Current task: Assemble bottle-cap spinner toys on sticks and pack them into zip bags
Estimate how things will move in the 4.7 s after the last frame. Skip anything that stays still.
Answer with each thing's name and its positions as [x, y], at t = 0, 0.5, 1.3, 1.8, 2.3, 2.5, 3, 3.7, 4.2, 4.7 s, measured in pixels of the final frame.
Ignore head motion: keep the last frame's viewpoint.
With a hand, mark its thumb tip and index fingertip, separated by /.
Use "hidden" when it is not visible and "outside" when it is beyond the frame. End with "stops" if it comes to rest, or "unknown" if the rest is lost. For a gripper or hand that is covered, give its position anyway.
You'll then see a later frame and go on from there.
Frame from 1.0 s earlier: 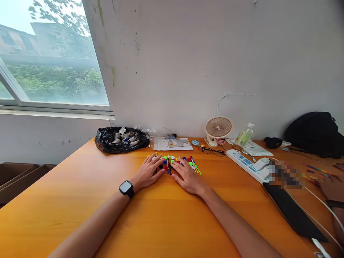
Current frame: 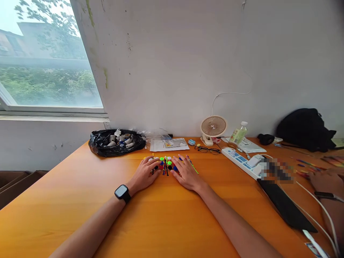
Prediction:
left hand: [160, 170]/[163, 162] [154, 163]/[154, 154] [128, 151]/[129, 160] [146, 160]/[138, 143] [145, 159]/[148, 150] [149, 162]/[150, 161] [149, 163]/[150, 164] [174, 189]/[175, 189] [153, 164]/[154, 165] [154, 164]/[155, 165]
right hand: [172, 172]/[169, 160] [167, 172]/[166, 158] [211, 150]/[215, 163] [200, 155]/[210, 143] [198, 156]/[204, 144] [201, 154]/[205, 142] [196, 157]/[196, 147] [195, 158]/[193, 150] [196, 157]/[193, 152] [195, 157]/[192, 153]

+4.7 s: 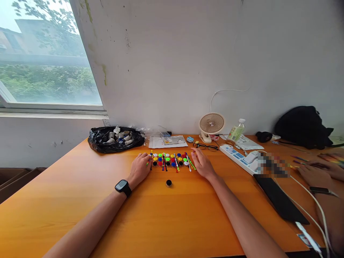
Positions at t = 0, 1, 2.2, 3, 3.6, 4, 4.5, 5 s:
black plastic stick: [151, 163] [166, 180] [169, 181] stops
green bottle cap: [146, 165] [146, 165] [146, 165] [146, 165] [146, 165] [146, 165] [148, 166] [156, 174]
left hand: [152, 160]/[153, 161] [170, 183]/[172, 182] [172, 187]/[170, 185] [146, 153]/[147, 155] [147, 163]/[148, 164] [148, 165]/[148, 165] [151, 163]/[153, 163] [160, 175]/[160, 176]
right hand: [192, 153]/[189, 149] [172, 182]/[174, 182] [174, 179]/[176, 180] [179, 159]/[182, 165] [180, 162]/[182, 167] [178, 164]/[181, 170] [177, 166]/[178, 171] [171, 176]/[170, 174]

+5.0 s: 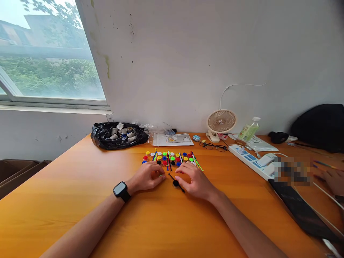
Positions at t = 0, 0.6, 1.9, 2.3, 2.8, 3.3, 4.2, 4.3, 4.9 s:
black bottle cap: [176, 183] [188, 184] hidden [220, 181] stops
black plastic stick: [176, 183] [188, 184] hidden [221, 182] stops
green bottle cap: [161, 174] [161, 178] [161, 178] [161, 178] [172, 184] [172, 184] [176, 184] stops
green plastic stick: hidden hidden hidden hidden [151, 159] [173, 170] [176, 183] stops
left hand: [164, 176]/[165, 177] [159, 164]/[161, 165] [153, 160]/[155, 161] [153, 159]/[154, 162] [151, 157]/[151, 159] [167, 172]/[170, 174] [175, 186]/[178, 186] [175, 186]/[177, 187] [176, 189]/[177, 186]
right hand: [178, 178]/[176, 176] [187, 187]/[188, 188] [203, 162]/[205, 165] [166, 197]/[158, 178] [174, 176]/[175, 180] [177, 170]/[175, 168] [184, 184]/[183, 184] [184, 184]/[183, 184] [182, 172]/[182, 172]

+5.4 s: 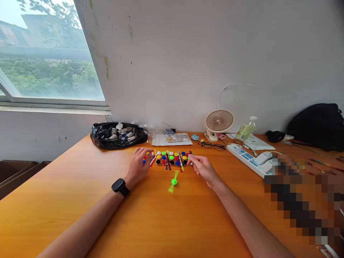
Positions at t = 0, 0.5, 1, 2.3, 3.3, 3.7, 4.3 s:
green plastic stick: [174, 181] [174, 181] [174, 181] [176, 180] [207, 178] stops
blue bottle cap: [144, 162] hidden hidden [157, 170] [171, 179] [174, 182] [175, 184]
blue plastic stick: [148, 163] [148, 163] hidden [161, 171] [176, 191] [175, 193] [174, 189]
left hand: [151, 154]/[154, 153] [147, 154]/[146, 156] [150, 161]/[148, 161] [162, 168]/[163, 172] [176, 184]/[177, 180] [174, 185]/[179, 184] [175, 186]/[174, 185]
right hand: [188, 154]/[188, 165] [188, 155]/[187, 165] [185, 157]/[186, 166] [178, 184]/[175, 188] [181, 188]/[179, 187] [182, 192]/[182, 191] [180, 189]/[181, 189]

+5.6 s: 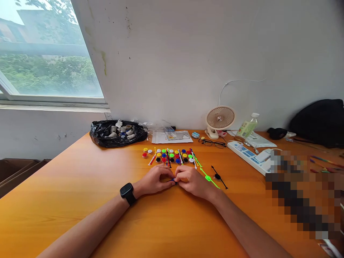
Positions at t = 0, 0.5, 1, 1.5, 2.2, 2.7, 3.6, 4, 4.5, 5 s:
red bottle cap: [145, 155] [145, 155] [145, 155] [145, 155] [144, 154] [144, 154] [158, 172] stops
left hand: [176, 184]/[177, 181] [174, 184]/[176, 183] [174, 184]/[175, 184] [167, 166]/[170, 163] [146, 153]/[146, 153] [147, 154]/[147, 154] [156, 157]/[157, 159] [154, 159]/[156, 157] [153, 158]/[155, 159] [147, 160]/[148, 161]
right hand: [178, 181]/[176, 187] [180, 184]/[178, 187] [180, 184]/[178, 187] [181, 159]/[179, 169] [186, 156]/[187, 166] [183, 161]/[186, 171] [180, 165]/[185, 175] [180, 166]/[185, 175] [179, 167]/[184, 176] [176, 176]/[173, 175]

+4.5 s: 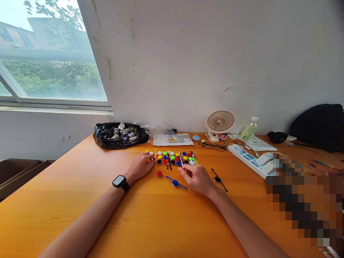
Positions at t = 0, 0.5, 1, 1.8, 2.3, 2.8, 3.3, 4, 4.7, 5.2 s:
blue bottle cap: [175, 183] [175, 183] [190, 182] [198, 181] [204, 181] stops
blue plastic stick: [176, 183] [174, 181] [188, 183] [212, 181] stops
red bottle cap: [159, 173] [159, 173] [159, 173] [171, 181] [172, 185] [173, 185] [175, 183] stops
red plastic stick: hidden [149, 162] [151, 159] [164, 184] [167, 180] [173, 179] [175, 181] [177, 181] [174, 182] [174, 182]
left hand: [154, 160]/[156, 161] [148, 161]/[149, 163] [150, 159]/[148, 162] [168, 175]/[167, 179] [164, 182]/[164, 184] [174, 183]/[172, 182] [177, 185]/[176, 184] [177, 188]/[177, 187] [175, 184]/[176, 175] [146, 152]/[149, 147]
right hand: [180, 169]/[184, 178] [176, 177]/[174, 176] [189, 184]/[189, 184] [176, 181]/[170, 173] [174, 185]/[171, 184] [175, 179]/[175, 182] [178, 183]/[179, 182] [178, 182]/[179, 177] [179, 168]/[179, 174] [188, 156]/[186, 165]

